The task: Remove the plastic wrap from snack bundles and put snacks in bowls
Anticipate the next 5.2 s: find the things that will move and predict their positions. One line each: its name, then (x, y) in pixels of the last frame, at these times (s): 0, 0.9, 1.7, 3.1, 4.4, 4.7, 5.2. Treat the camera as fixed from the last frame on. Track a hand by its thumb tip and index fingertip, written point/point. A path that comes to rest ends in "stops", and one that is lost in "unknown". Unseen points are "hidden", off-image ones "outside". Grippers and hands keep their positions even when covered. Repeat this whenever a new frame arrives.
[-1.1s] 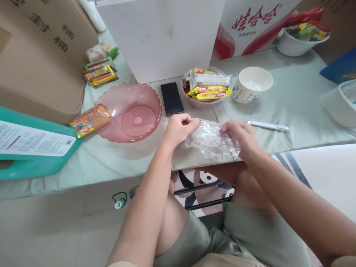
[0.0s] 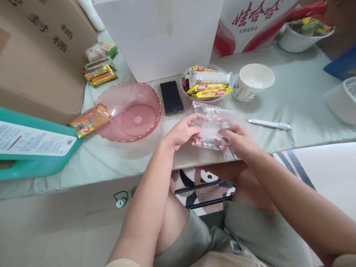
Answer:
clear plastic wrap: (214, 128) (214, 131) (201, 121) hidden hidden hidden hidden
clear bowl filled with snacks: (206, 84) (206, 84) (206, 84) (210, 84) (225, 68) (263, 51) (298, 50)
left hand: (205, 131)/(207, 124) (215, 131)/(212, 122) (200, 115)/(194, 111) (219, 91)/(216, 69) (226, 82)/(236, 58) (263, 65)/(277, 42) (293, 60)/(319, 39)
right hand: (215, 133)/(214, 125) (211, 135)/(213, 125) (233, 116)/(228, 118) (227, 123)/(225, 123) (272, 79)/(264, 76) (287, 75)/(280, 73) (298, 74)/(290, 72)

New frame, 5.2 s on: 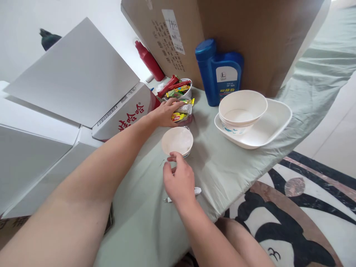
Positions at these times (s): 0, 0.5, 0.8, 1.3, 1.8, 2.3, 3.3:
clear bowl filled with snacks: (182, 111) (194, 106) (190, 98) (184, 90) (180, 94) stops
white paper bowl with blue print: (177, 142) (177, 142) (177, 142) (177, 142) (190, 133) (194, 100) (198, 102)
left hand: (179, 125)/(185, 103) (190, 121)/(198, 99) (189, 112)/(192, 90) (186, 103)/(182, 84) (190, 151)/(188, 137) (199, 110)/(193, 104) (131, 206)/(121, 217)
right hand: (165, 164)/(166, 156) (163, 170)/(164, 161) (162, 170)/(164, 159) (172, 161)/(170, 155) (184, 166)/(189, 157) (189, 158)/(192, 158) (164, 183)/(173, 186)

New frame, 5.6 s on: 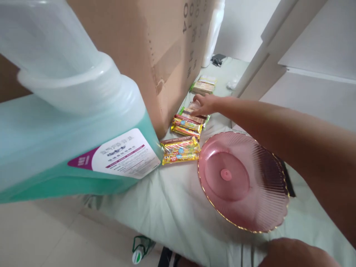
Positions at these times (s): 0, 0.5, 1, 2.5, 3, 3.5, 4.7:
pink scalloped plastic bowl: (243, 180) (243, 180) (237, 175) outside stops
right hand: (189, 116)/(194, 100) (248, 150)/(245, 131) (277, 196)/(262, 174) unknown

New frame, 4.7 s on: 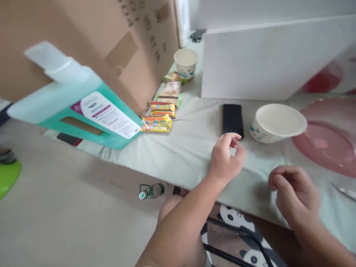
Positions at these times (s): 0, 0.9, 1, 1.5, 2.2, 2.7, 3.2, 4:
white paper bowl with blue print: (186, 63) (186, 63) (186, 63) (186, 63) (186, 63) (185, 71) (189, 81) hidden
yellow wafer snack bundle: (177, 76) (181, 81) (181, 82) (182, 83) (188, 94) stops
green-edged cracker bundle: (171, 79) (164, 78) (167, 81) (172, 93) (181, 107) (188, 104) stops
left hand: (239, 148)/(241, 141) (189, 124)/(190, 130) (189, 117)/(192, 125) (214, 131)/(210, 135) (239, 162)/(238, 171) (239, 162)/(237, 168) unknown

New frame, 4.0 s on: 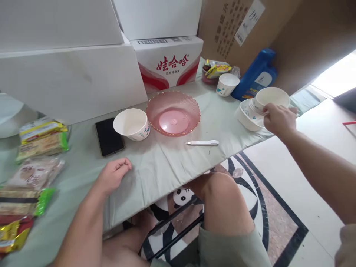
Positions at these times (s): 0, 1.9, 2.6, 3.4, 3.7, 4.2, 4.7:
white paper bowl with blue print: (271, 102) hidden (231, 119) hidden hidden hidden hidden
yellow wafer snack bundle: (42, 130) (70, 132) (142, 161) (132, 150) (134, 150) (139, 152) (111, 149)
white utility knife: (203, 142) (203, 142) (203, 142) (201, 149) (176, 159) (155, 163) (142, 168)
clear plastic wrap: (42, 128) (73, 129) (143, 159) (134, 150) (136, 149) (142, 151) (115, 147)
left hand: (132, 166)/(130, 171) (137, 173)/(138, 174) (128, 155)/(127, 145) (130, 152)/(130, 150) (131, 154)/(124, 151) (134, 158)/(125, 147) (99, 155)/(88, 149)
right hand: (268, 113)/(263, 111) (60, 149)/(60, 129) (146, 161)/(143, 168) (200, 148)/(201, 148) (173, 162)/(175, 163) (145, 162)/(149, 173) (136, 175)/(146, 185)

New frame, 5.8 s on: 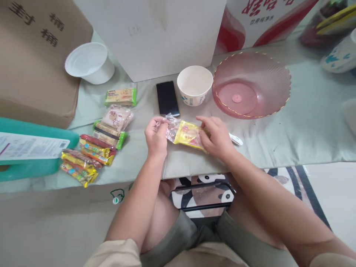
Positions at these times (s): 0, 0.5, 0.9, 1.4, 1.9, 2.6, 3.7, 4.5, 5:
yellow wafer snack bundle: (190, 135) (192, 136) (189, 139) (190, 138) (188, 148) (187, 140) (239, 96) stops
clear plastic wrap: (174, 128) (171, 133) (191, 137) (191, 140) (188, 161) (189, 168) (191, 144) (186, 147) (176, 148)
left hand: (166, 124)/(166, 124) (169, 122)/(165, 121) (160, 117)/(161, 121) (173, 132)/(172, 132) (169, 160)/(162, 172) (172, 154)/(166, 159) (159, 122)/(158, 122) (170, 131)/(163, 122) (147, 121)/(143, 125)
right hand: (202, 131)/(193, 120) (199, 141)/(195, 132) (231, 135)/(221, 133) (209, 141)/(205, 131) (207, 182)/(206, 181) (192, 152)/(185, 135) (234, 126)/(225, 106) (200, 148)/(198, 148) (208, 173)/(188, 159)

